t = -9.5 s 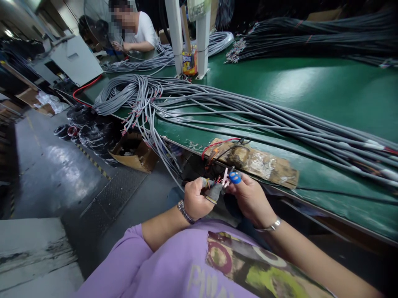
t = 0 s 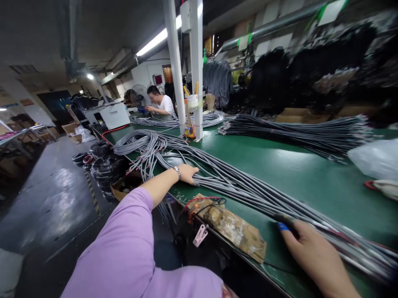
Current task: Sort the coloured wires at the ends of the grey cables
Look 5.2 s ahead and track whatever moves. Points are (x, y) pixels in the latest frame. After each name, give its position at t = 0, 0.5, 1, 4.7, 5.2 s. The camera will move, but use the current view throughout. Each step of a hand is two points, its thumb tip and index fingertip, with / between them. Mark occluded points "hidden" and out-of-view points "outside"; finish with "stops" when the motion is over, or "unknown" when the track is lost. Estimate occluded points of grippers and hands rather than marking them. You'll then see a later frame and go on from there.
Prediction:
bunch of grey cables with coloured wire ends: hidden hidden hidden (135, 215) (159, 241)
long bundle of grey cables: (239, 184) (256, 190) (255, 187) (214, 195) (214, 195)
left hand: (199, 185)/(197, 173) (203, 184)/(205, 175) (199, 181)/(201, 181) (138, 235)/(146, 244) (166, 259)/(161, 257)
right hand: (282, 223)/(288, 234) (289, 227)/(281, 222) (287, 227)/(277, 223) unknown

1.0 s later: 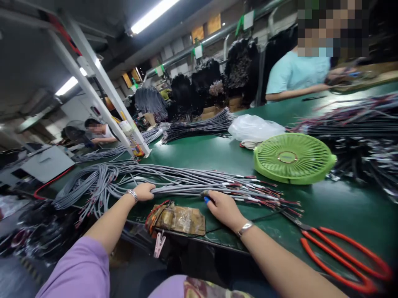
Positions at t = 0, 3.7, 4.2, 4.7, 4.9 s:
bunch of grey cables with coloured wire ends: hidden (82, 277) (114, 286) (130, 290) (105, 290)
long bundle of grey cables: (183, 180) (146, 206) stops
left hand: (151, 197)/(152, 195) outside outside outside outside

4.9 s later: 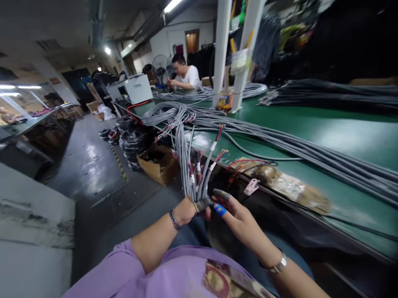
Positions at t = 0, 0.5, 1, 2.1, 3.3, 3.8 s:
bunch of grey cables with coloured wire ends: (199, 189) (194, 188) (212, 192) (217, 197) (229, 184) (231, 186)
left hand: (212, 202)/(210, 215) (204, 193)/(205, 199) (230, 202)/(231, 206) (235, 207)/(230, 216) (248, 199)/(240, 205) (252, 203)/(242, 206)
right hand: (216, 204)/(213, 194) (217, 201)/(217, 204) (224, 214)/(222, 219) (238, 209)/(239, 218) (261, 182)/(247, 193) (264, 181)/(246, 188)

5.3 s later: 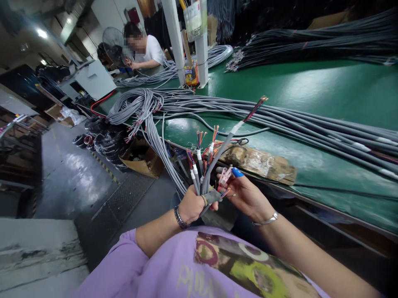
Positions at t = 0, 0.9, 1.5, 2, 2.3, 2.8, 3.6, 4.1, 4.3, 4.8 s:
bunch of grey cables with coloured wire ends: (202, 184) (202, 184) (202, 182) (202, 182) (202, 182) (201, 184) (197, 187) (200, 190) (200, 192) (199, 194)
left hand: (223, 192)/(216, 204) (221, 191)/(216, 203) (221, 187)/(217, 200) (222, 187)/(218, 200) (221, 188)/(218, 200) (220, 190)/(217, 202) (215, 191)/(213, 201) (218, 197)/(214, 206) (217, 198)/(213, 208) (216, 199)/(212, 211)
right hand: (233, 168)/(225, 172) (235, 166)/(223, 173) (235, 169)/(220, 174) (234, 167)/(221, 173) (233, 167)/(222, 172) (239, 170)/(222, 178) (218, 205)/(221, 207) (217, 195)/(221, 198) (214, 196)/(218, 201) (231, 186)/(234, 188)

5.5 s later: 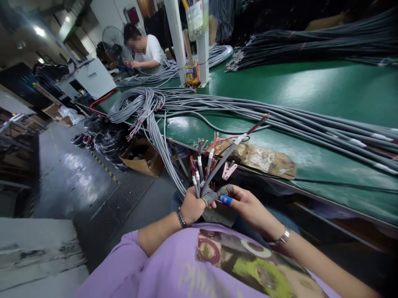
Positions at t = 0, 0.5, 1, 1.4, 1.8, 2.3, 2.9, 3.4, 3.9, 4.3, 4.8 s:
bunch of grey cables with coloured wire ends: (201, 188) (200, 187) (203, 190) (203, 191) (196, 183) (202, 184) (202, 177) (206, 177) (202, 180) (204, 178) (207, 178)
left hand: (220, 192)/(215, 203) (217, 192)/(213, 202) (220, 200)/(214, 207) (220, 199)/(216, 207) (214, 189)/(211, 198) (219, 188)/(216, 197) (220, 180)/(219, 191) (225, 180)/(221, 191) (221, 185)/(218, 196) (223, 181)/(220, 193) (225, 181)/(222, 191)
right hand: (219, 197)/(220, 198) (227, 187)/(226, 188) (215, 197)/(218, 201) (215, 190)/(219, 195) (231, 179)/(228, 186) (218, 187)/(220, 191) (235, 163)/(227, 172) (234, 162)/(226, 172) (234, 164)/(225, 169) (236, 166)/(230, 175) (236, 161)/(220, 170)

